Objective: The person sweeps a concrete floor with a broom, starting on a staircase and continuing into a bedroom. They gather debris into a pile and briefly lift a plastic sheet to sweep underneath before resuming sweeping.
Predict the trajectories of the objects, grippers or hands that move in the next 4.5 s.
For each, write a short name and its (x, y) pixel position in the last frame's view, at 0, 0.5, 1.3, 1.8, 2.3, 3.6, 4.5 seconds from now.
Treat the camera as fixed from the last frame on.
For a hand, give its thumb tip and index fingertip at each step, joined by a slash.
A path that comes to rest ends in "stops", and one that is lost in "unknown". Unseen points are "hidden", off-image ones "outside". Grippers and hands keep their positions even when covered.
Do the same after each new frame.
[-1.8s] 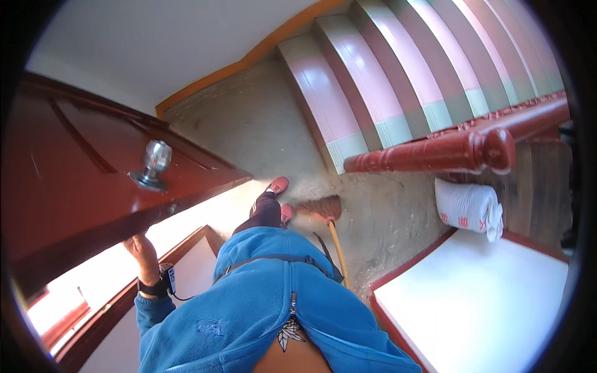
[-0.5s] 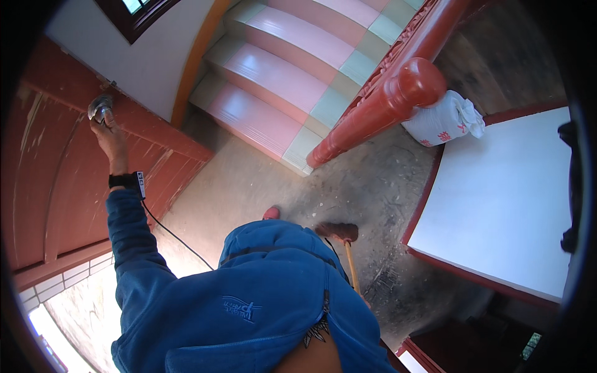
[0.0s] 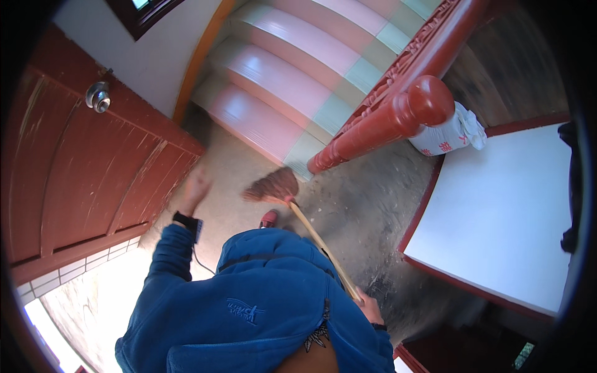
broom with wooden handle: (300, 214) (238, 134) (300, 188) (322, 236) (344, 241) (390, 212) (409, 120)
left hand: (211, 178)/(204, 168) (222, 244)/(217, 241) (228, 235)/(225, 234) (235, 233)/(233, 233) (233, 244)/(230, 244) (302, 192)/(299, 196) (344, 165)/(336, 155)
right hand: (355, 301)/(359, 288) (290, 189)/(288, 176) (330, 268)/(329, 264) (339, 306)/(344, 297) (356, 297)/(360, 288) (397, 268)/(396, 263) (421, 164)/(420, 160)

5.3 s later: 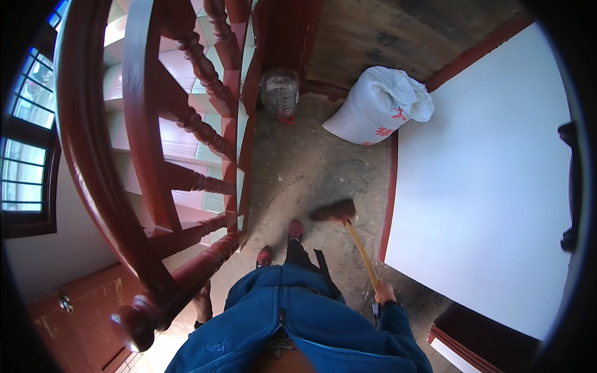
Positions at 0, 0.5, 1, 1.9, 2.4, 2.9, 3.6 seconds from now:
broom with wooden handle: (353, 233) (330, 243) (281, 207) (352, 218) (330, 114) (335, 131) (395, 183)
left hand: (206, 281)/(196, 274) (211, 284)/(207, 275) (210, 279)/(198, 267) (210, 268)/(200, 262) (239, 221)/(234, 218) (243, 230)/(240, 230) (263, 191)/(262, 194)
right hand: (374, 281)/(374, 285) (349, 309)/(352, 302) (319, 250)/(317, 247) (371, 289)/(372, 281) (354, 158)/(355, 155) (366, 179)/(366, 173) (419, 235)/(417, 238)

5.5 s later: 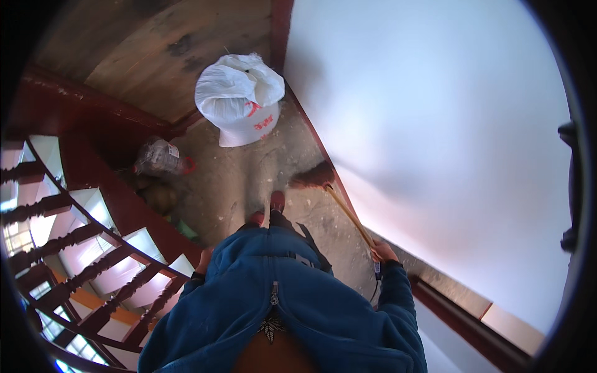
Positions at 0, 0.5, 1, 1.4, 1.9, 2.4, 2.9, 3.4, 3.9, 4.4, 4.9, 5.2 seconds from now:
broom with wooden handle: (336, 197) (332, 245) (322, 233) (374, 280) (354, 285) (389, 294) (324, 329) (335, 320) (380, 315) (293, 338) (348, 327) (394, 298)
left hand: (217, 249)/(218, 252) (218, 246)/(216, 247) (230, 252)/(229, 254) (257, 256)/(252, 253) (275, 256)/(270, 252) (285, 246)/(280, 243) (330, 232)/(326, 228) (334, 208)/(329, 204) (349, 210)/(345, 205) (354, 220)/(351, 214) (343, 212)/(338, 207) (335, 207)/(329, 202)
right hand: (370, 245)/(367, 244) (346, 308)/(348, 300) (336, 278)/(336, 273) (374, 318)/(375, 314) (356, 330)/(358, 324) (351, 336)/(359, 332) (287, 347)/(286, 344) (321, 318)/(324, 316) (344, 324)/(346, 318) (286, 328)/(285, 326) (343, 308)/(346, 309) (381, 297)/(379, 296)

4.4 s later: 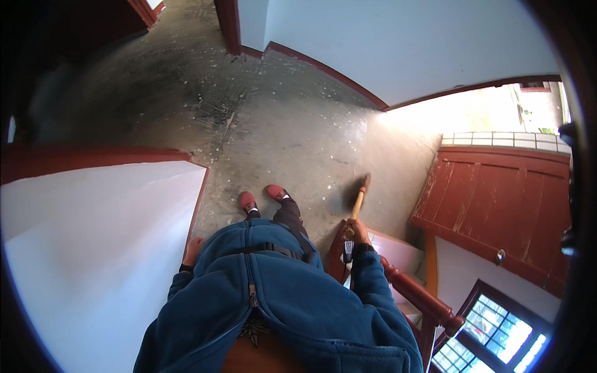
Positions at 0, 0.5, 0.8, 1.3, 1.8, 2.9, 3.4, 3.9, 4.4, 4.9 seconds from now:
broom with wooden handle: (359, 200) (311, 153) (230, 140) (298, 108) (373, 105) (171, 58) (179, 29) (162, 16) (179, 70) (231, 119)
left hand: (204, 239)/(203, 242) (207, 258)/(208, 259) (210, 261)/(211, 263) (217, 238)/(217, 241) (221, 203)/(221, 208) (232, 199)/(234, 199) (233, 166)/(238, 170) (267, 136)/(272, 136) (272, 127)/(277, 128) (296, 123)/(299, 126)
right hand: (347, 222)/(346, 222) (287, 187)/(288, 178) (239, 170)/(241, 167) (315, 153)/(315, 152) (363, 107)/(377, 103) (192, 68)/(190, 66) (195, 35)/(198, 37) (199, 15)/(202, 18) (238, 25)/(237, 27) (224, 63)/(221, 65)

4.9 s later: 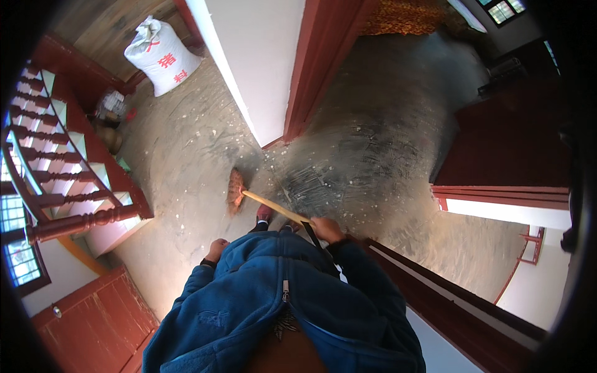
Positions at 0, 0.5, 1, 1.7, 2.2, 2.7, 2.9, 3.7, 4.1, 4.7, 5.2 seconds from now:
broom with wooden handle: (259, 200) (320, 177) (306, 178) (355, 208) (328, 201) (385, 225) (361, 199) (346, 165) (410, 192) (367, 108) (369, 108)
left hand: (229, 243)/(227, 244) (230, 238)/(228, 239) (231, 232)/(230, 234) (230, 227)/(229, 229) (234, 226)/(232, 228) (232, 228)/(231, 229) (233, 227)/(232, 229) (253, 227)/(250, 231) (281, 209)/(276, 210) (293, 160)/(289, 163) (287, 154)/(283, 157)
right hand: (312, 227)/(314, 224) (373, 220)/(371, 216) (362, 238)/(364, 233) (395, 251)/(396, 249) (380, 256)/(383, 248) (400, 259)/(400, 258) (389, 250)/(389, 248) (392, 207)/(392, 201) (441, 231)/(440, 231) (401, 162)/(400, 156) (391, 151)/(390, 147)

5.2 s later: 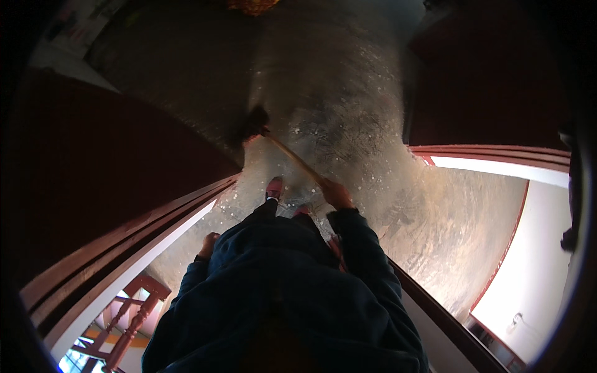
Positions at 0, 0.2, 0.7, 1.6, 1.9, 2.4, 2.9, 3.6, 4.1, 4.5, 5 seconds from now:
broom with wooden handle: (278, 144) (335, 175) (347, 174) (318, 138) (370, 177) (335, 107) (290, 40) outside outside outside outside
left hand: (223, 239)/(222, 240) (237, 220)/(235, 224) (237, 216)/(233, 220) (229, 231)/(229, 234) (252, 211)/(249, 214) (252, 168)/(252, 171) (219, 148)/(223, 151) (193, 95)/(194, 100) (160, 71)/(163, 75) (130, 63)/(130, 67) (116, 48)/(117, 52)
right hand: (324, 187)/(323, 179) (377, 236)/(376, 232) (376, 247)/(375, 240) (371, 193)/(371, 194) (408, 217)/(410, 220) (384, 109)/(383, 116) (309, 38)/(309, 46) outside outside outside outside

